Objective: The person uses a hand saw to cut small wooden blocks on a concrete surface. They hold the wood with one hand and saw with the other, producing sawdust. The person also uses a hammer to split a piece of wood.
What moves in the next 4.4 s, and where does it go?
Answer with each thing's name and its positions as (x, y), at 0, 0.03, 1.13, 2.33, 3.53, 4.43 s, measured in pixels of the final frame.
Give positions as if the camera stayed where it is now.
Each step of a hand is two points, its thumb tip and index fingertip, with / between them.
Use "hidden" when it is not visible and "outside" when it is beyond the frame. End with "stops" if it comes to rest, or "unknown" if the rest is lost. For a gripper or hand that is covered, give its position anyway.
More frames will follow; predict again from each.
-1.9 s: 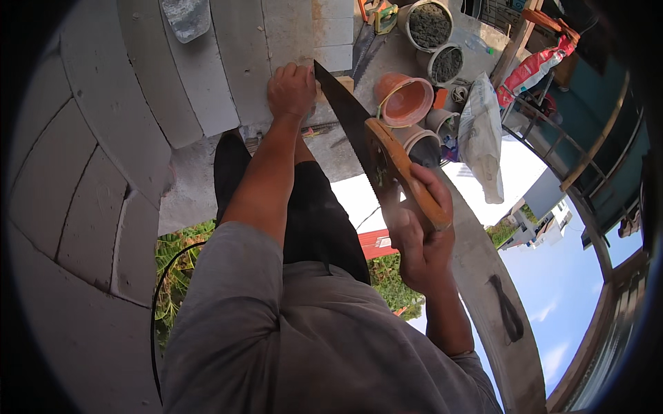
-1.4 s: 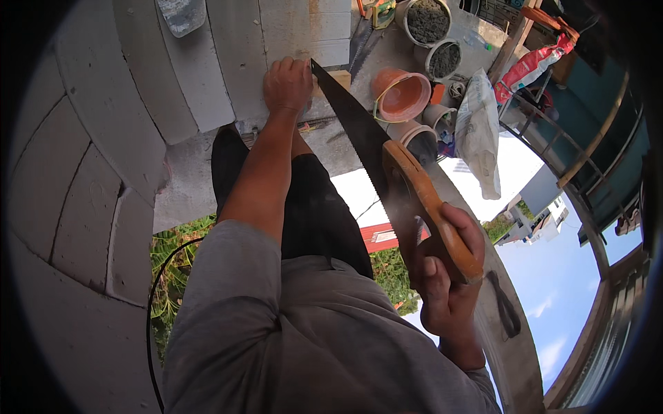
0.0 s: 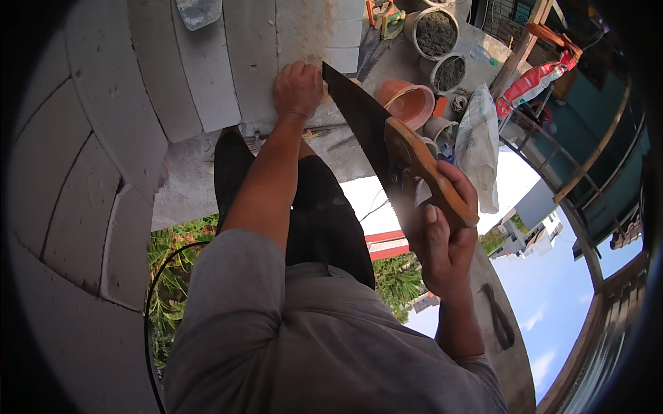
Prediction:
hand saw with wooden handle: (383, 143) (369, 124) (382, 142) (363, 105) (363, 100) (477, 115)
right hand: (423, 201)/(432, 161) (404, 171)/(414, 136) (424, 199)/(432, 156) (389, 143)/(397, 114) (397, 148)/(403, 118) (522, 218)/(521, 158)

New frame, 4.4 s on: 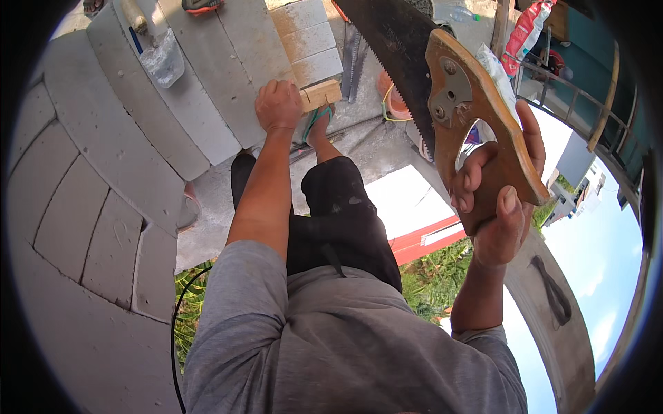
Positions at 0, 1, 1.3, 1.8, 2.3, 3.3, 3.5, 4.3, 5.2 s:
hand saw with wooden handle: (425, 72) (386, 58) (378, 64) (345, 59) (323, 27) (289, 29) stops
long wooden block with saw cuts: (314, 97) (313, 101) (312, 103) (292, 113) (277, 108) (238, 118) (227, 122) (219, 134) (246, 119)
hatchet (axe-hammer) with wooden handle: hidden hidden hidden hidden (366, 139) (366, 139) (366, 139) (363, 153) (325, 97)
left hand: (293, 83)/(288, 89) (305, 113)/(290, 94) (307, 117)/(292, 101) (279, 127)/(280, 120) (264, 130)/(254, 118) (246, 143)/(233, 137) (234, 148)/(226, 145) (239, 153)/(228, 153) (255, 146)/(239, 142)
right hand: (505, 173)/(499, 102) (401, 92)/(389, 78) (400, 103)/(387, 91) (361, 126)/(370, 97) (336, 84)/(338, 62) (338, 150)/(341, 147) (352, 152)/(356, 152) (367, 138)/(366, 140) (318, 132)/(320, 120)

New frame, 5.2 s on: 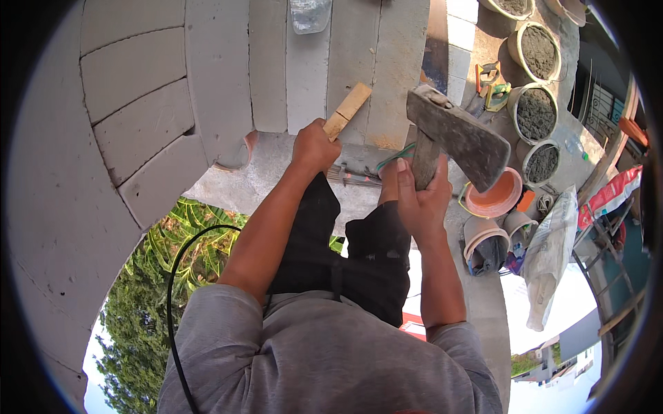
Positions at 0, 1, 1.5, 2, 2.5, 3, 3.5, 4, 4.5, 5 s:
long wooden block with saw cuts: (346, 112) (290, 87) (301, 85) (315, 81) (315, 81) (315, 81) (308, 96) (300, 93) (320, 108) (336, 106)
hatchet (axe-hammer) with wooden handle: (433, 140) (407, 159) (400, 163) (376, 88) stops
small L-shaped notched wooden block: hidden (345, 77) (353, 75) (345, 66) (366, 91) (403, 107) (393, 33) (381, 19) stops
left hand: (337, 142)/(326, 128) (298, 102)/(283, 92) (354, 88)/(354, 54) (322, 49)/(347, 48) (369, 97)/(371, 73) (335, 106)/(325, 91) (318, 116)/(298, 93) (313, 112)/(299, 98) (318, 118)/(310, 100) (334, 121)/(324, 100)
right hand: (406, 167)/(413, 158) (385, 185)/(392, 173) (383, 188)/(392, 177) (362, 110)/(376, 107) (375, 110)/(375, 100) (405, 121)/(411, 111) (400, 47)/(407, 39) (377, 96)/(391, 92) (427, 150)/(430, 154) (358, 150)/(388, 141)

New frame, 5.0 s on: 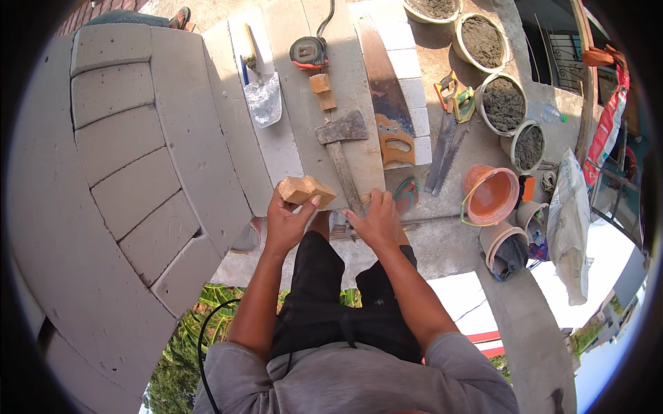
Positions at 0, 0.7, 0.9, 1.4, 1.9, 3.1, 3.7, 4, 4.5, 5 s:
long wooden block with saw cuts: (307, 193) (321, 168) (328, 161) (335, 154) (334, 153) (332, 156) (337, 155) (333, 155) stops
hatchet (axe-hammer) with wooden handle: (338, 155) (386, 204) (388, 216) (360, 191) (373, 238) (358, 247) (362, 204) (353, 199) (357, 201) (346, 178)
left hand: (315, 199)/(303, 183) (332, 171)/(322, 155) (343, 165)/(335, 144) (347, 156)/(341, 134) stops
right hand: (349, 213)/(373, 196) (392, 231)/(398, 222) (387, 226)/(393, 216) (364, 211)/(375, 193) (362, 218)/(373, 207) (370, 224)/(377, 234) (362, 213)/(370, 211) (358, 215)/(367, 212) (357, 218)/(365, 212) (356, 198)/(362, 187)

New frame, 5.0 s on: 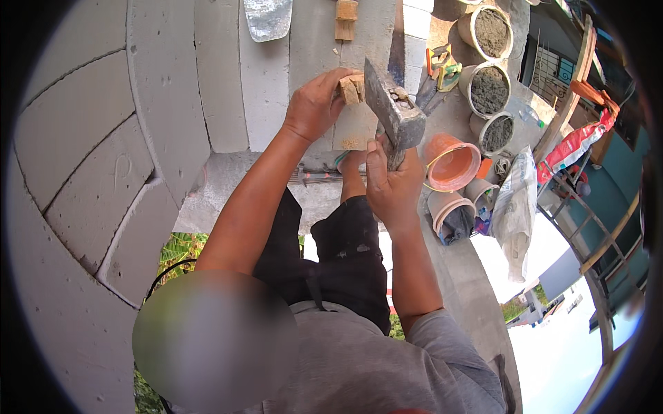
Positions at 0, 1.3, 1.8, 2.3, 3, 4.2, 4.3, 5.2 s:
hand saw with wooden handle: (397, 52) (397, 52) (397, 52) (397, 52) (397, 52) (385, 57) (387, 57) (441, 117)
long wooden block with saw cuts: (351, 90) (336, 89) (338, 85) (324, 98) (263, 115) (331, 101) (329, 100) (359, 96)
hatchet (axe-hammer) with wooden handle: (394, 124) (399, 127) (413, 140) (403, 147) (257, 117) stops
left hand: (342, 96)/(351, 69) (339, 92)/(343, 70) (337, 92)/(343, 69) (328, 98)/(317, 76) (269, 119)/(270, 95) (339, 106)/(316, 105) (336, 108)/(312, 109) (348, 102)/(354, 77)
right hand: (372, 147)/(378, 135) (379, 140)/(374, 136) (376, 149)/(375, 142) (393, 157)/(392, 148) (307, 115)/(316, 94) (373, 109)/(373, 97) (378, 106)/(376, 96) (422, 184)/(432, 178)

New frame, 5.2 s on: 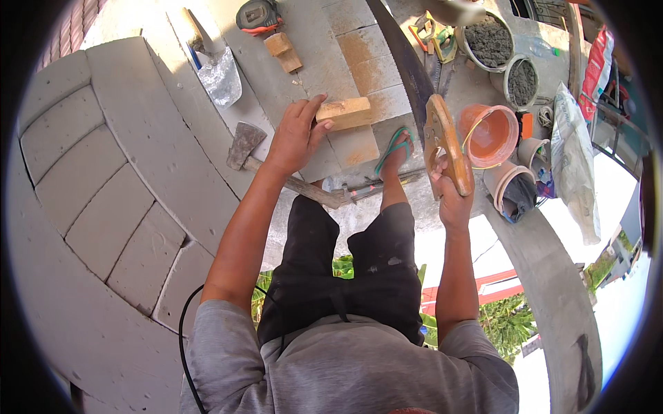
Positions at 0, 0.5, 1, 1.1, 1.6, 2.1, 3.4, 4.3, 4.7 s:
hand saw with wooden handle: (423, 95) (417, 163) (407, 180) (403, 178) (393, 176) (393, 175) (401, 207) (410, 233) (399, 183)
long wooden block with saw cuts: (338, 112) (357, 105) (364, 105) (364, 105) (363, 106) (367, 106) (371, 108) (372, 106) (368, 103)
left hand: (330, 122)/(325, 96) (347, 102)/(339, 96) (347, 93)/(345, 96) (349, 93)/(344, 96) (345, 91)/(345, 95) (360, 97)/(347, 97) (364, 94)/(355, 100) (364, 93)/(356, 99) (360, 93)/(350, 99)
right hand: (435, 175)/(443, 164) (422, 261)/(427, 258) (401, 260)/(410, 258) (398, 256)/(406, 252) (395, 249)/(400, 250) (394, 250)/(400, 245) (403, 274)/(409, 278) (409, 291)/(416, 291) (403, 255)/(410, 256)

